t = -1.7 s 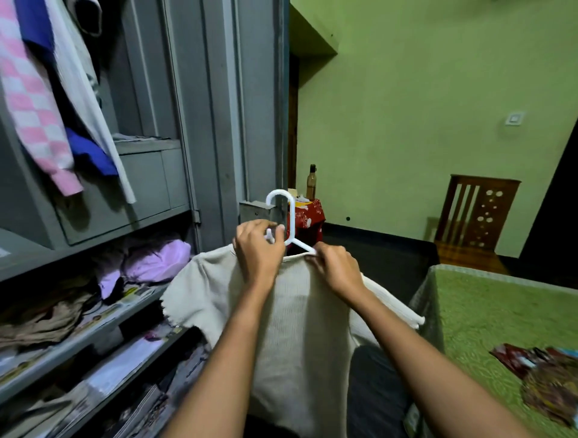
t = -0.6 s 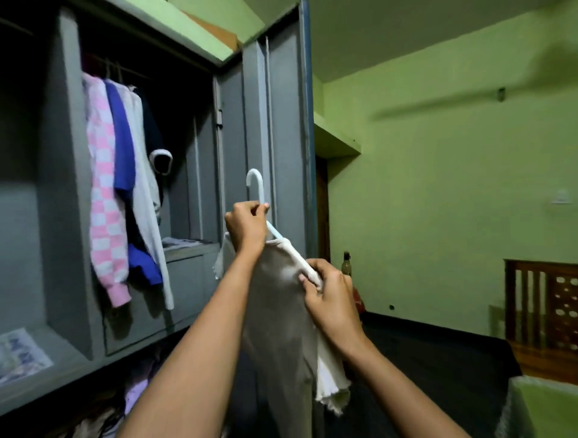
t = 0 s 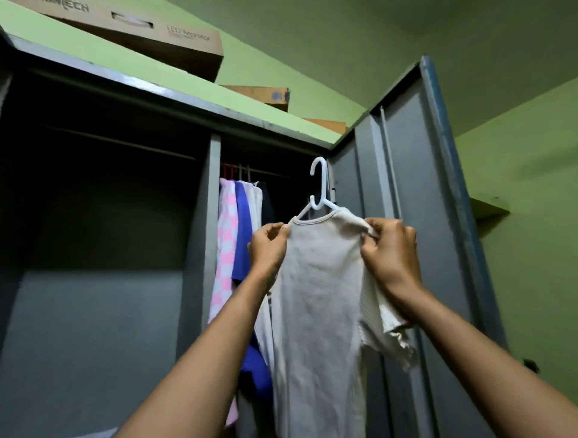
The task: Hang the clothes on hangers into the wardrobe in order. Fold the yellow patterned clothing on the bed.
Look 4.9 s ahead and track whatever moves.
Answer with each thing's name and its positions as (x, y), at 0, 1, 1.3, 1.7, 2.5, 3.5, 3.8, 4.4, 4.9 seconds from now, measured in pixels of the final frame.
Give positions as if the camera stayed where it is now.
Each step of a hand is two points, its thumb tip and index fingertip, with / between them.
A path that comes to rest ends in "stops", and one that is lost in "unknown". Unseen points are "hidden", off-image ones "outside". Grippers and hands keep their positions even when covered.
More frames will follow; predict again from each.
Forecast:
cream top on white hanger: (321, 312) (287, 217) (283, 212) (279, 210) (268, 204) hidden hidden hidden hidden
left hand: (285, 224)/(287, 226) (220, 199)/(211, 185) (217, 198)/(208, 183) (216, 196)/(208, 186) (237, 220)/(234, 215) (512, 328)/(519, 326) outside unknown
right hand: (372, 236)/(362, 236) (296, 198)/(293, 195) (287, 193)/(284, 190) (276, 187)/(277, 185) (266, 206)/(262, 219) outside outside unknown

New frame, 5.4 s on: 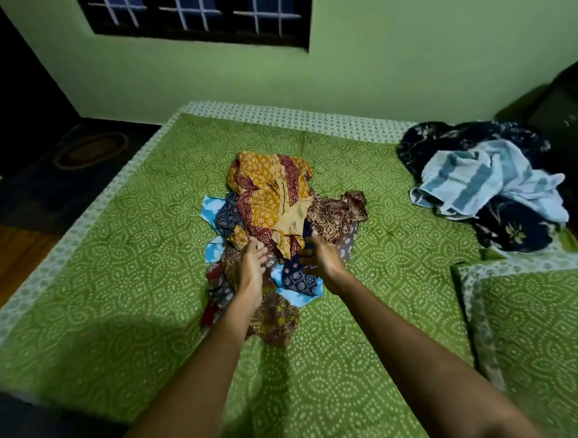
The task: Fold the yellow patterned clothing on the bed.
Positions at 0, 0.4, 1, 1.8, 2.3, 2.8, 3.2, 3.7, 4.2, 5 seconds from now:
yellow patterned garment with maroon trim: (269, 199) (269, 199) (268, 195) (265, 191) (255, 200) (249, 222) (271, 237) (277, 227) (281, 250) (258, 250)
left hand: (252, 240)/(260, 241) (247, 228)/(254, 232) (261, 221)/(264, 226) (254, 207)/(258, 210) (249, 204)/(251, 204) (230, 228)/(235, 227) (215, 212)/(233, 215) (240, 167)/(254, 171) (244, 169)/(274, 202) (258, 102)/(265, 115)
right hand: (312, 234)/(303, 243) (296, 233)/(287, 242) (294, 231)/(300, 233) (289, 211)/(289, 216) (273, 211)/(264, 215) (265, 220)/(248, 215) (227, 236)/(233, 218) (317, 182)/(295, 193) (280, 185)/(269, 172) (260, 164)/(262, 122)

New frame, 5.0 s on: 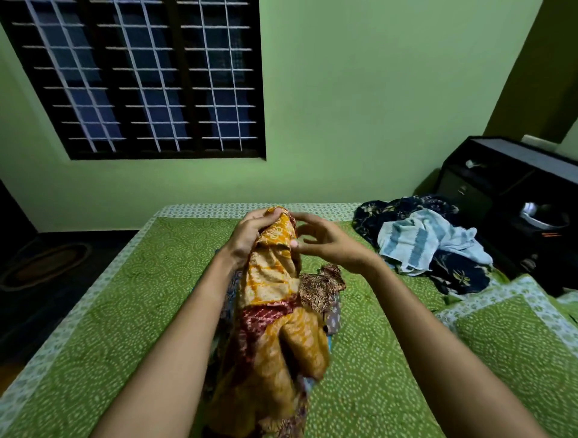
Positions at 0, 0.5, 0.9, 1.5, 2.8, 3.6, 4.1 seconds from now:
yellow patterned garment with maroon trim: (271, 325) (289, 316) (316, 339) (295, 299) (292, 301) (315, 304) (306, 306)
left hand: (281, 211)/(288, 219) (278, 220)/(266, 219) (322, 284)/(303, 280) (260, 188)/(291, 194) (282, 211)/(265, 205) (251, 252)/(249, 248) (229, 236)/(259, 254)
right hand: (288, 249)/(281, 223) (316, 206)/(323, 223) (308, 241)/(312, 242) (333, 246)/(329, 260) (311, 220)/(315, 245) (356, 204)/(358, 197) (378, 216)/(374, 211)

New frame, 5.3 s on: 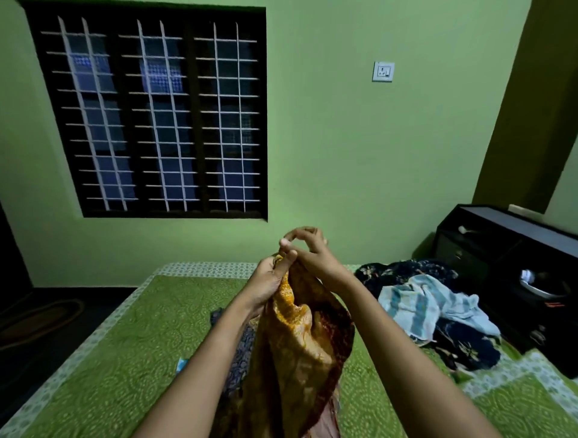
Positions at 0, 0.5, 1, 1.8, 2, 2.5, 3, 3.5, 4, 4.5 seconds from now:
yellow patterned garment with maroon trim: (294, 348) (269, 340) (321, 367) (342, 378) (351, 377) (310, 384) (320, 383) (323, 390) (369, 416) (404, 333)
left hand: (298, 249)/(304, 260) (253, 231)/(250, 255) (264, 259)/(258, 278) (330, 311)/(318, 292) (311, 326)/(297, 309) (300, 289)/(298, 289) (284, 282)/(282, 269) (305, 307)/(291, 313) (327, 329)/(327, 323) (366, 241)/(372, 234)
right hand: (277, 242)/(280, 241) (310, 303)/(333, 308) (342, 258)/(364, 276) (367, 274)/(373, 283) (377, 272)/(380, 280) (383, 299)/(393, 306) (367, 301)/(359, 284) (370, 297)/(375, 299) (419, 308)/(419, 313) (458, 256)/(455, 253)

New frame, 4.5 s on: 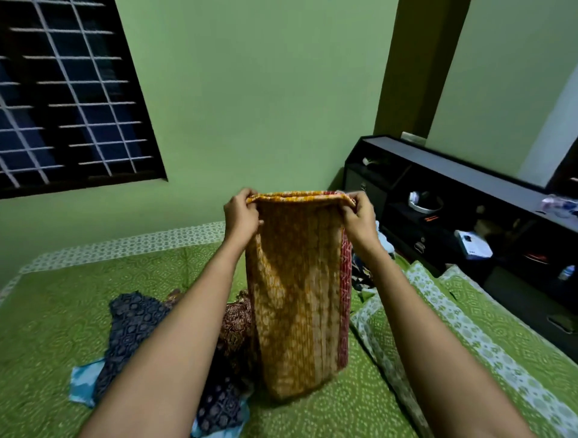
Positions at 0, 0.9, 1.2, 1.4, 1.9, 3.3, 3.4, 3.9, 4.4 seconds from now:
yellow patterned garment with maroon trim: (300, 294) (314, 422) outside outside outside outside outside outside outside
left hand: (247, 203)/(254, 193) outside outside outside outside (273, 431)/(266, 432) (274, 428)/(270, 433) (317, 420)/(315, 409) outside
right hand: (343, 206)/(340, 202) outside outside outside outside (291, 425)/(282, 432) (291, 424)/(282, 432) (346, 429)/(335, 429) outside/(334, 433)

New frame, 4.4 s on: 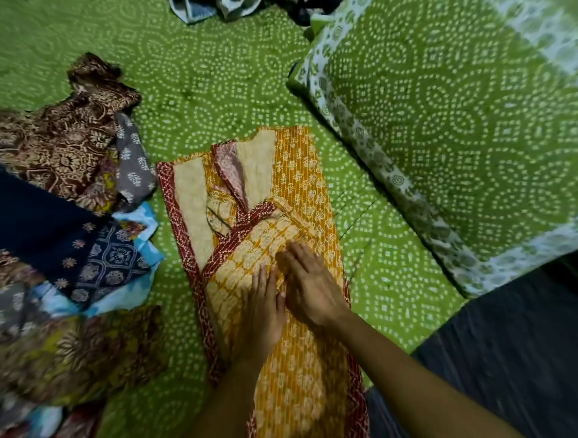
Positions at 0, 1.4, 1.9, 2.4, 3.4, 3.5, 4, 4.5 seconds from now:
yellow patterned garment with maroon trim: (275, 284) (272, 345) (275, 355) (261, 303) (263, 285) (262, 291) (276, 386) (268, 335)
left hand: (281, 284)/(270, 261) outside outside (214, 394)/(236, 396) (259, 399)/(268, 358) (249, 405)/(262, 362) outside (251, 367)/(242, 331)
right hand: (288, 277)/(286, 245) (341, 437)/(344, 423) outside (354, 346)/(338, 349) (326, 382)/(302, 343) (324, 386)/(301, 347) outside (309, 355)/(305, 321)

